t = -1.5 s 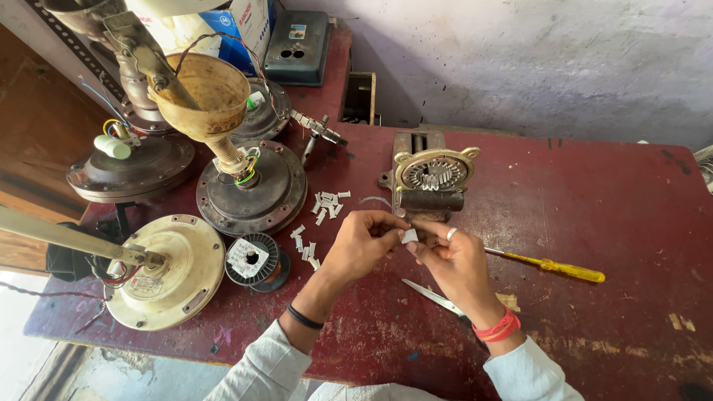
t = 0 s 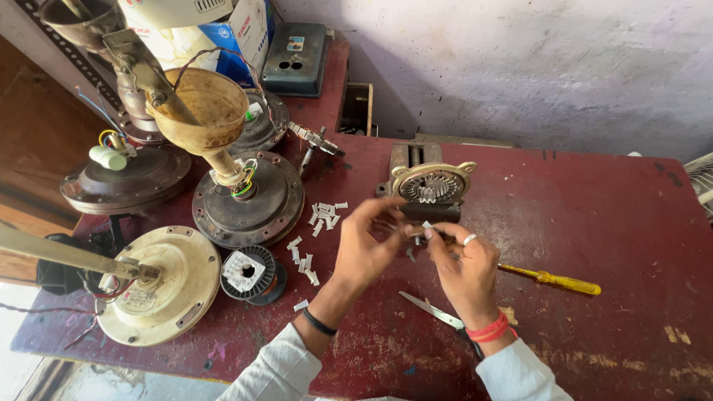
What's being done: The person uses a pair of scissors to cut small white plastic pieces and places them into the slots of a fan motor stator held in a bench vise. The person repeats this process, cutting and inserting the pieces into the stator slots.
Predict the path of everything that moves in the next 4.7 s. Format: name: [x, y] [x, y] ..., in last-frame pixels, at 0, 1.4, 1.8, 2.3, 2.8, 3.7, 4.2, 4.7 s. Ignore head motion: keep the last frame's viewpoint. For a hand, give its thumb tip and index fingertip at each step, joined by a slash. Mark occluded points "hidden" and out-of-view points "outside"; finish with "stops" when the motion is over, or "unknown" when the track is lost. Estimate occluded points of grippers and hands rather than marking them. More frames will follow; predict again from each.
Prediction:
small white plastic piece: [427, 225] [420, 198] stops
left hand: [407, 232]/[404, 206] [416, 195]/[405, 179] [417, 194]/[404, 177] [412, 198]/[404, 178] [407, 209]/[402, 176] [411, 206]/[405, 174] [414, 206]/[407, 176] [419, 199]/[400, 179]
right hand: [430, 236]/[430, 229] [420, 204]/[423, 202] [421, 211]/[425, 199] [421, 207]/[427, 201] [418, 202]/[429, 209] [422, 200]/[431, 205] [424, 212]/[428, 205] [431, 213]/[435, 206]

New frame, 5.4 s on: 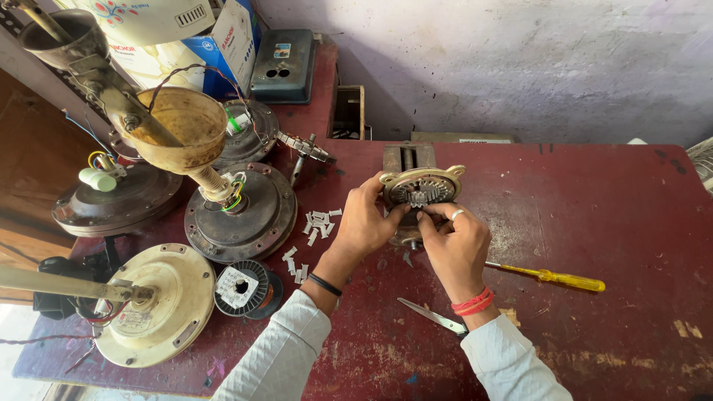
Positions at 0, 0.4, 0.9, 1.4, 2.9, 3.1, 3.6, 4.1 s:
scissors with red and black handles: [457, 327] [457, 327] [457, 327] [457, 327] [457, 327] [457, 327] [457, 327] [429, 321]
left hand: [406, 206]/[399, 185] [403, 207]/[400, 190] [404, 211]/[402, 187] [403, 211]/[398, 182] [412, 210]/[401, 187] [412, 210]/[400, 184] [319, 298]/[312, 269] [311, 288]/[312, 284]
right hand: [423, 215]/[427, 211] [412, 218]/[415, 204] [413, 232]/[412, 207] [421, 213]/[473, 166] [421, 207]/[428, 183] [422, 209]/[427, 184] [430, 313]/[437, 286] [413, 318]/[413, 304]

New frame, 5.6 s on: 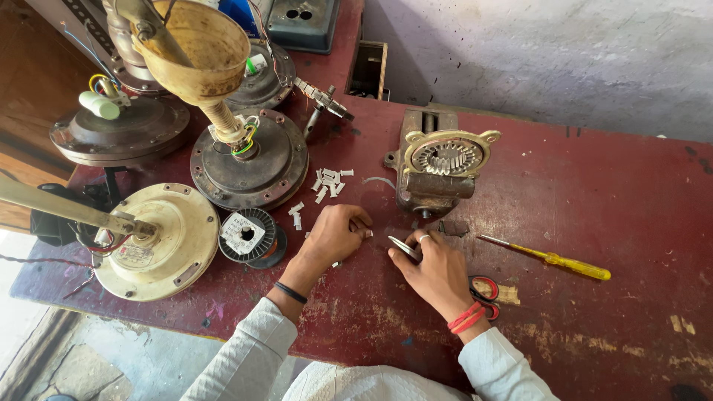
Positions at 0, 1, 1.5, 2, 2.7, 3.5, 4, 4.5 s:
scissors with red and black handles: [420, 260] [438, 232] [435, 233] [438, 234] [435, 231] [457, 247] [425, 253] [418, 246]
left hand: [368, 233]/[368, 221] [364, 223]/[356, 202] [372, 227]/[357, 201] [376, 223]/[361, 206] [379, 220]/[362, 199] [363, 226]/[356, 215] [366, 233]/[371, 224] [357, 223]/[361, 216]
right hand: [395, 251]/[412, 248] [397, 239]/[383, 228] [395, 244]/[382, 227] [398, 247]/[387, 235] [394, 240]/[383, 231] [400, 235]/[401, 230] [389, 239]/[394, 235] [378, 231]/[390, 234]

